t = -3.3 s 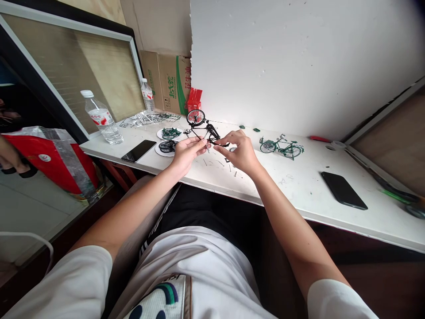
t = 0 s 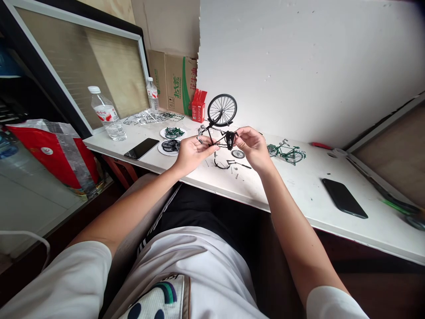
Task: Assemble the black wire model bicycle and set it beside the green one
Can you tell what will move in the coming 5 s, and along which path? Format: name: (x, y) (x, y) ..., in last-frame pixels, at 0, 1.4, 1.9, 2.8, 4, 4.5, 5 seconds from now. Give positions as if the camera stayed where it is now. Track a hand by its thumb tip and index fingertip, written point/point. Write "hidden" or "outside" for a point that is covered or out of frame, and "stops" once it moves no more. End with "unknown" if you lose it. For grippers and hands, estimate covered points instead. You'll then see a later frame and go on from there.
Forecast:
black wire model bicycle: (220, 130) (229, 141) (218, 130) (210, 129) (204, 128) stops
curved black model fender: (222, 167) (222, 167) (222, 167) (222, 167) (214, 151) (214, 147) (214, 147)
left hand: (222, 148)/(214, 143) (221, 152)/(217, 147) (220, 147)/(212, 143) (214, 144)/(207, 142) (211, 141)/(203, 139) stops
right hand: (235, 138)/(234, 136) (229, 143)/(229, 142) (227, 146)/(228, 146) (228, 163)/(226, 162) (220, 152)/(220, 155) (219, 148)/(220, 151) (218, 148)/(218, 151)

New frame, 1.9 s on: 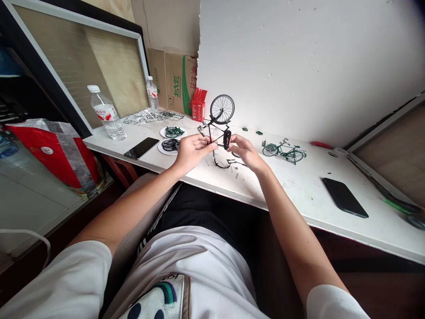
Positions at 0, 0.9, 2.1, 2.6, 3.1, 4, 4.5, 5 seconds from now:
black wire model bicycle: (218, 129) (210, 128) (204, 128) stops
curved black model fender: (222, 167) (222, 167) (214, 150) (214, 146) (214, 146) (215, 144) stops
left hand: (220, 146)/(212, 142) (214, 143)/(207, 141) (211, 140)/(203, 138) stops
right hand: (227, 146)/(228, 145) (228, 163)/(226, 162) (220, 152)/(220, 154) (219, 148)/(220, 150) (218, 147)/(218, 150) (217, 146)/(216, 148) (215, 147)/(214, 148) (215, 146)/(212, 147)

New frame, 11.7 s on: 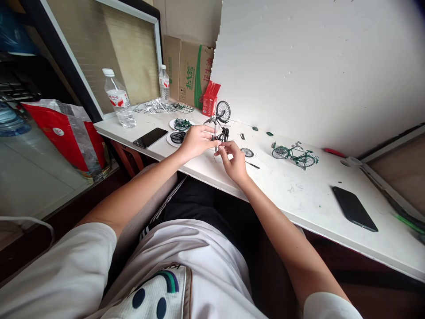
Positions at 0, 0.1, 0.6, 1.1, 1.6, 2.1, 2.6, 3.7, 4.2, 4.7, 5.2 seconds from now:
black wire model bicycle: (220, 128) (220, 128) (222, 127) (222, 128) (222, 128) (222, 128) (224, 130) (222, 134) (217, 140) (215, 143) (214, 143)
small black screwdriver: (252, 165) (252, 165) (252, 165) (252, 165) (252, 165) (252, 165) (252, 165) hidden (252, 164) (239, 146) (224, 152)
left hand: (222, 146)/(216, 133) (222, 145)/(216, 133) (222, 145)/(218, 133) (224, 147)/(219, 132) (221, 146)/(218, 132) (222, 144)/(219, 135) (221, 144)/(219, 137) (215, 143)/(215, 138) (211, 146)/(211, 141) stops
right hand: (219, 147)/(220, 147) (219, 148)/(219, 147) (219, 149)/(219, 146) (219, 148)/(220, 146) (219, 149)/(220, 146) (218, 150)/(219, 140) (220, 151)/(218, 141) (241, 141)/(239, 141) (256, 166)/(255, 166) (242, 147)/(239, 148) (222, 151)/(220, 152)

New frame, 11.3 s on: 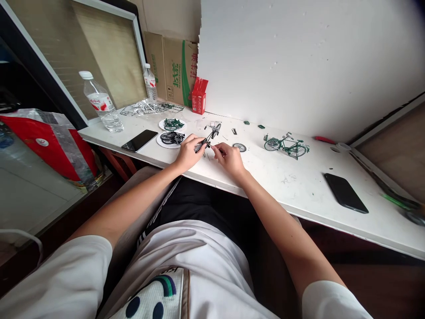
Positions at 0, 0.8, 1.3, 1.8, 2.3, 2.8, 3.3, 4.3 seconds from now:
black wire model bicycle: (209, 139) (208, 125) (213, 126) (218, 124) (222, 123) (223, 123) (223, 121) (211, 121)
left hand: (205, 144)/(205, 138) (206, 125)/(201, 126) (210, 129)/(205, 127) (213, 131)/(206, 128) (216, 131)/(206, 127) (218, 131)/(208, 127) (215, 127)/(204, 123) (211, 129)/(197, 139)
right hand: (212, 146)/(213, 152) (207, 146)/(213, 143) (223, 133)/(224, 138) (227, 130)/(226, 132) (228, 132)/(227, 134) (235, 131)/(232, 134) (230, 127)/(228, 132) (220, 134)/(219, 128)

